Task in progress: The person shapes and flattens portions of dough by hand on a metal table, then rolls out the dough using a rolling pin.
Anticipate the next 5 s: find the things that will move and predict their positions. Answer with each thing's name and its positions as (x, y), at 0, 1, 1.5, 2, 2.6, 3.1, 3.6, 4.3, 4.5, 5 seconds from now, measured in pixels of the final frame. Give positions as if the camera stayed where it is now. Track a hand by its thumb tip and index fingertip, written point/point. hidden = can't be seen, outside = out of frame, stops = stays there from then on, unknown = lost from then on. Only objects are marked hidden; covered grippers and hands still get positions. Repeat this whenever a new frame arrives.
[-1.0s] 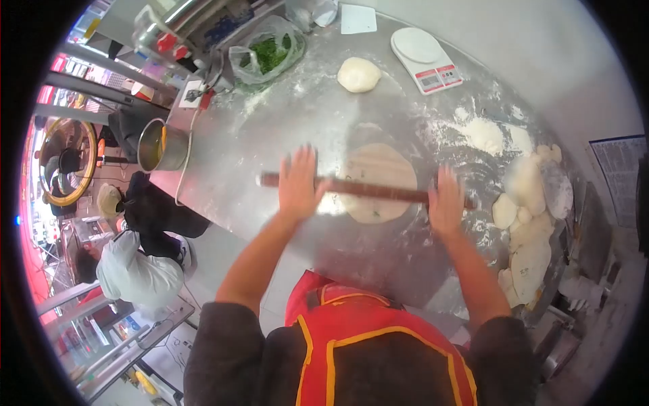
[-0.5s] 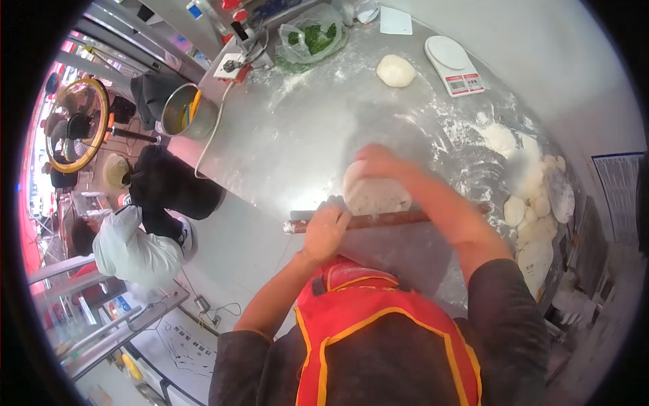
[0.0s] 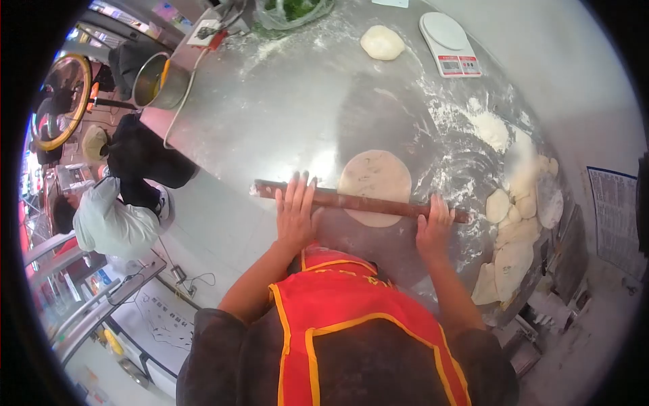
long wooden rolling pin: (362, 204) (367, 198) (359, 224) (368, 238) (356, 234) (348, 202) (358, 169) (347, 220) (344, 218) (385, 167)
flat round dough sheet: (375, 188) (375, 188) (381, 184) (474, 174) (365, 163) (370, 163) (370, 163) (332, 167) (359, 152) (406, 173)
left hand: (318, 208)/(312, 184) (317, 178)/(307, 149) (298, 229)/(304, 215) (307, 235)/(310, 227) (301, 228)/(302, 220) (301, 182)/(295, 157) (321, 143)/(313, 111) (293, 230)/(293, 220) (292, 227)/(295, 215) (355, 131)/(355, 100)
right hand: (421, 210)/(433, 191) (425, 203)/(441, 183) (397, 170)/(411, 158) (478, 152)/(483, 140) (377, 198)/(380, 180) (409, 234)/(426, 219) (424, 197)/(439, 179) (308, 133)/(309, 124) (381, 125)/(393, 121) (451, 186)/(467, 172)

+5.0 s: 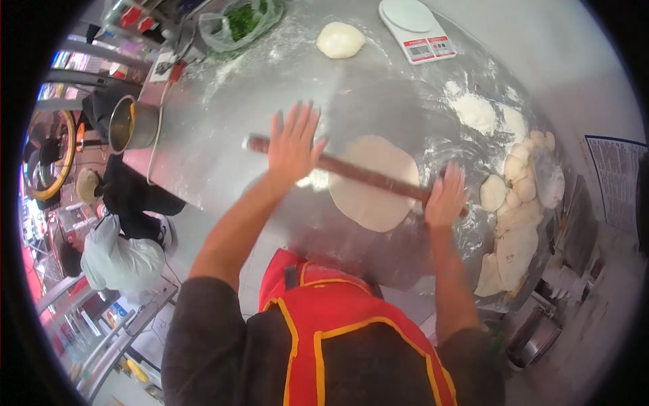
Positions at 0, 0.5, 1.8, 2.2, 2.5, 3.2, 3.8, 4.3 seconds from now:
long wooden rolling pin: (360, 175) (356, 193) (285, 131) (285, 131) (285, 131) (315, 186) (311, 208) (304, 194)
flat round dough sheet: (374, 184) (374, 184) (389, 202) (447, 183) (404, 195) (373, 192) (367, 177) (367, 177)
left hand: (322, 142)/(315, 110) (302, 181)/(298, 153) (375, 177)/(373, 152) (435, 179)/(427, 175) (375, 193)/(372, 195) (277, 243)/(272, 233) (275, 258)/(263, 250) (263, 254)/(251, 247)
right hand: (436, 182)/(452, 165) (423, 220)/(436, 203) (437, 197)/(438, 191) (451, 184)/(472, 169) (395, 211)/(420, 191) (393, 209)/(410, 182) (312, 140)/(306, 112) (303, 136)/(291, 109)

